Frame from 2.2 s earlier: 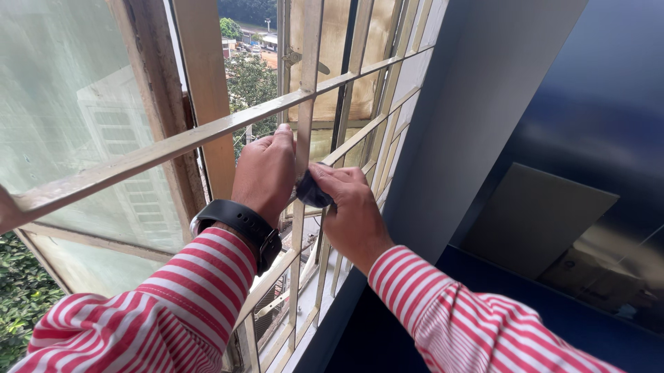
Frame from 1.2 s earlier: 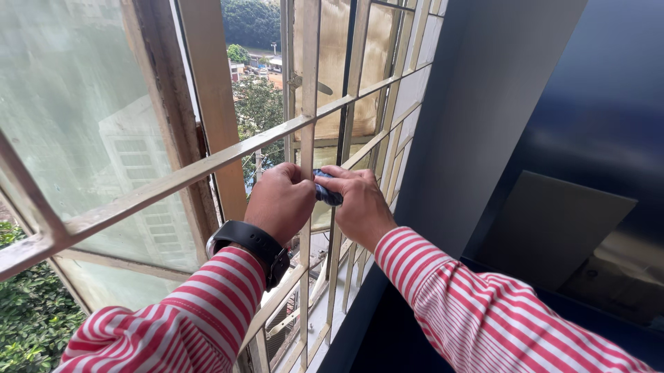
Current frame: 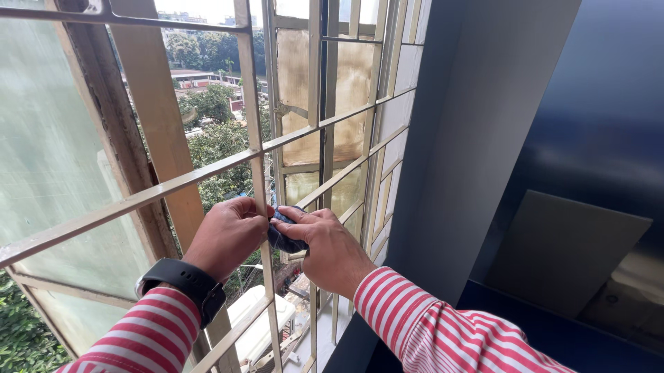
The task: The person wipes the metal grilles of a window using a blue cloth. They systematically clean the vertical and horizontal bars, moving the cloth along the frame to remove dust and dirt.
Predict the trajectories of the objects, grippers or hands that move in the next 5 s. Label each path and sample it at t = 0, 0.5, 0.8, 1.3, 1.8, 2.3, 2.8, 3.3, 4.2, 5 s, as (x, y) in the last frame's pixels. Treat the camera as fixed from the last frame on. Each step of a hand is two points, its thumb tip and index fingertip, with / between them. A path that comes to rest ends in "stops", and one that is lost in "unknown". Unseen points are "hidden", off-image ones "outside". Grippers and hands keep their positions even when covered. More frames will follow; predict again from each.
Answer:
blue cloth: (285, 232) (284, 238) (293, 225) (291, 229) (309, 204) (291, 206) (301, 203) (298, 199) (293, 218) (306, 211)
left hand: (266, 220)/(275, 217) (270, 216)/(272, 215) (277, 219)/(271, 225) (277, 210)/(273, 210) (277, 213)/(268, 219) (265, 186)/(261, 199) (262, 185)/(271, 209) (263, 184)/(267, 210) (269, 187)/(271, 214) (272, 190)/(274, 214)
right hand: (310, 258)/(275, 221) (300, 252)/(274, 216) (310, 231)/(282, 209) (284, 240)/(274, 217) (302, 210)/(300, 191) (275, 209)/(283, 207) (294, 212)/(295, 196) (290, 208)/(297, 195) (276, 228)/(281, 210) (297, 218)/(292, 200)

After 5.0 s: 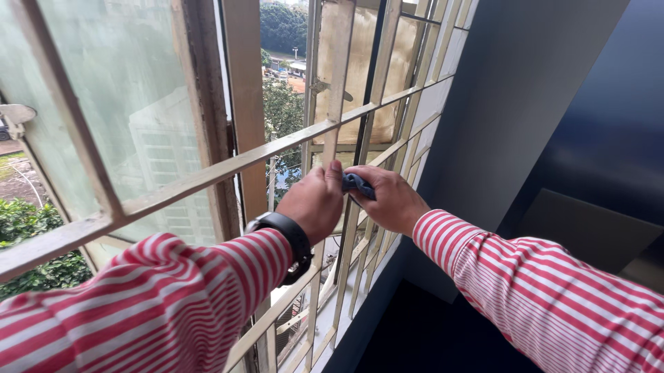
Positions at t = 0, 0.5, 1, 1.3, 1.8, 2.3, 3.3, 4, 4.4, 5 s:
blue cloth: (358, 185) (354, 175) (354, 181) (356, 177) (355, 176) (352, 179) (363, 173) (361, 187) (366, 175) (385, 159)
left hand: (335, 160)/(328, 185) (336, 172)/(324, 184) (337, 179)/(324, 187) (341, 187)/(325, 190) (338, 210)/(329, 197) (333, 212)/(329, 198) (335, 216)/(325, 197) (336, 211)/(326, 193) (333, 211)/(326, 195) (332, 214)/(322, 199)
right hand: (349, 191)/(344, 173) (355, 182)/(351, 166) (358, 190)/(349, 169) (371, 187)/(356, 166) (372, 188)/(355, 166) (367, 191)/(352, 167) (375, 183)/(360, 162) (370, 200)/(357, 172) (374, 187)/(361, 162) (392, 171)/(382, 146)

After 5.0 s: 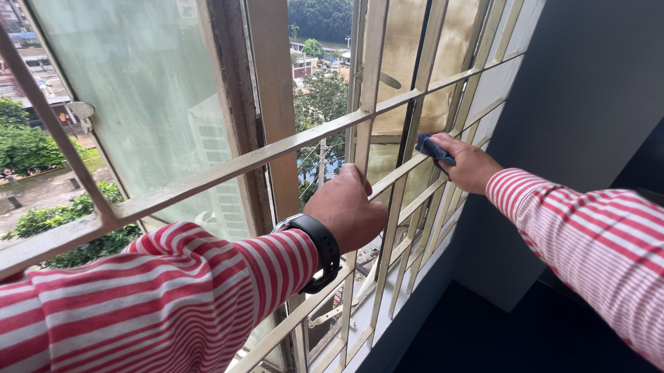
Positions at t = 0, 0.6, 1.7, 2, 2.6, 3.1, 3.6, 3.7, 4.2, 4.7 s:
blue cloth: (433, 150) (431, 153) (441, 142) (447, 139) (434, 146) (410, 161) (389, 186) (391, 188) (411, 168) (441, 146)
left hand: (370, 207)/(359, 191) (375, 203)/(364, 188) (371, 202)/(362, 189) (372, 202)/(361, 190) (370, 202)/(361, 186) (363, 202)/(362, 185) (372, 196)/(371, 181) (373, 195)/(373, 180) (382, 198)/(373, 184) (374, 205)/(368, 193)
right hand: (440, 163)/(430, 137) (439, 167)/(429, 139) (450, 158)/(444, 130) (458, 153)/(447, 127) (450, 161)/(436, 133) (432, 178)/(412, 148) (414, 205)/(386, 168) (415, 208)/(387, 169) (427, 185)/(411, 153) (449, 162)/(439, 135)

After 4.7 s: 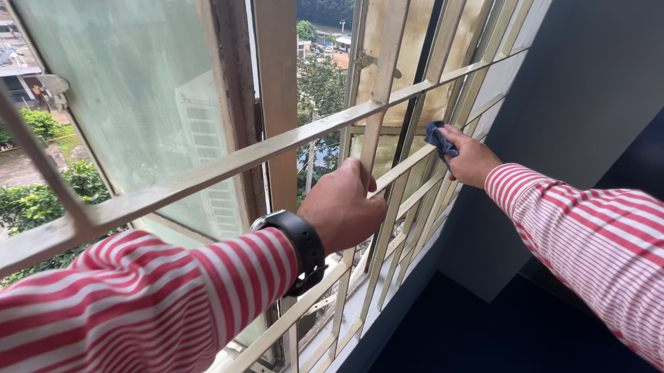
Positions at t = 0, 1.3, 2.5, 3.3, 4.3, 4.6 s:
blue cloth: (440, 140) (434, 143) (391, 199) (433, 175) (415, 184) (431, 185)
left hand: (373, 201)/(366, 188) (386, 187)/(375, 189) (379, 185)/(375, 187) (381, 187)/(376, 189) stops
right hand: (447, 157)/(438, 128) (447, 158)/(433, 129) (402, 185)/(384, 191) (458, 167)/(449, 173) (436, 181)/(414, 179) (452, 183)/(427, 183)

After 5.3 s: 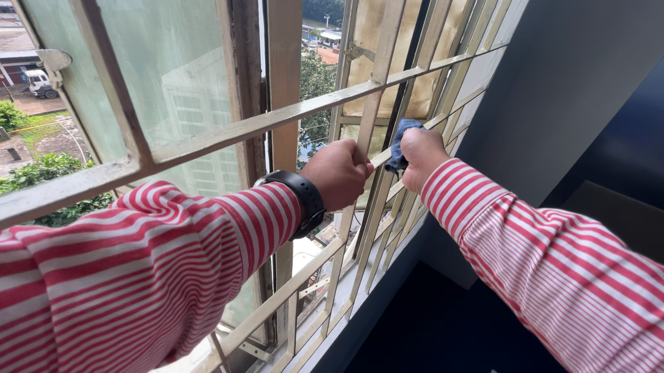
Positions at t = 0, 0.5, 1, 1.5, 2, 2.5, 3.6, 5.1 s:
left hand: (375, 163)/(365, 170) (372, 161)/(362, 168) (369, 155)/(358, 169) (369, 145)/(361, 168) (364, 146)/(356, 144) (374, 143)/(360, 139) (390, 196)/(395, 181) (404, 180)/(377, 147)
right hand: (406, 138)/(402, 136) (412, 135)/(411, 141) (408, 130)/(403, 137) (419, 122)/(418, 130) (413, 125)/(409, 131) (404, 128)/(400, 138) (402, 127)/(401, 133) (394, 136)/(387, 142)

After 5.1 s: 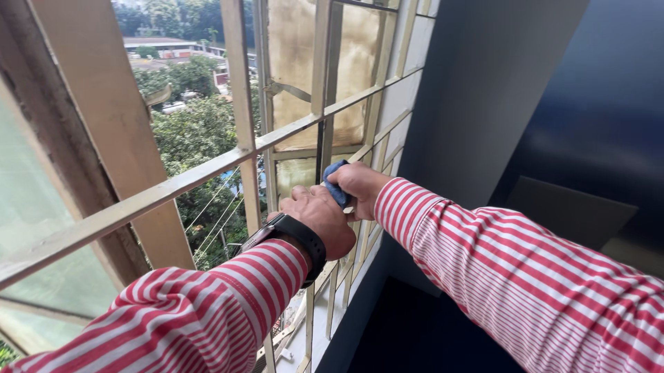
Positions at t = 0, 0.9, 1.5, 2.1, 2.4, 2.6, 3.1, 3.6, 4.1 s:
blue cloth: (334, 181) (347, 174) (340, 184) (355, 172) (348, 177) (353, 175) (354, 174) (365, 163) (347, 178)
left hand: (342, 232)/(308, 196) (327, 233)/(309, 187) (328, 230)/(310, 187) (335, 240)/(316, 182) (334, 240)/(315, 182) (334, 238)/(316, 182) (339, 250)/(313, 183) (338, 248)/(314, 181) (338, 254)/(314, 183)
right hand: (329, 176)/(325, 181) (347, 157)/(346, 166) (335, 169)/(333, 176) (354, 155)/(351, 164) (347, 162)/(344, 169) (351, 158)/(347, 164) (352, 157)/(351, 163) (365, 145)/(370, 152) (345, 163)/(344, 169)

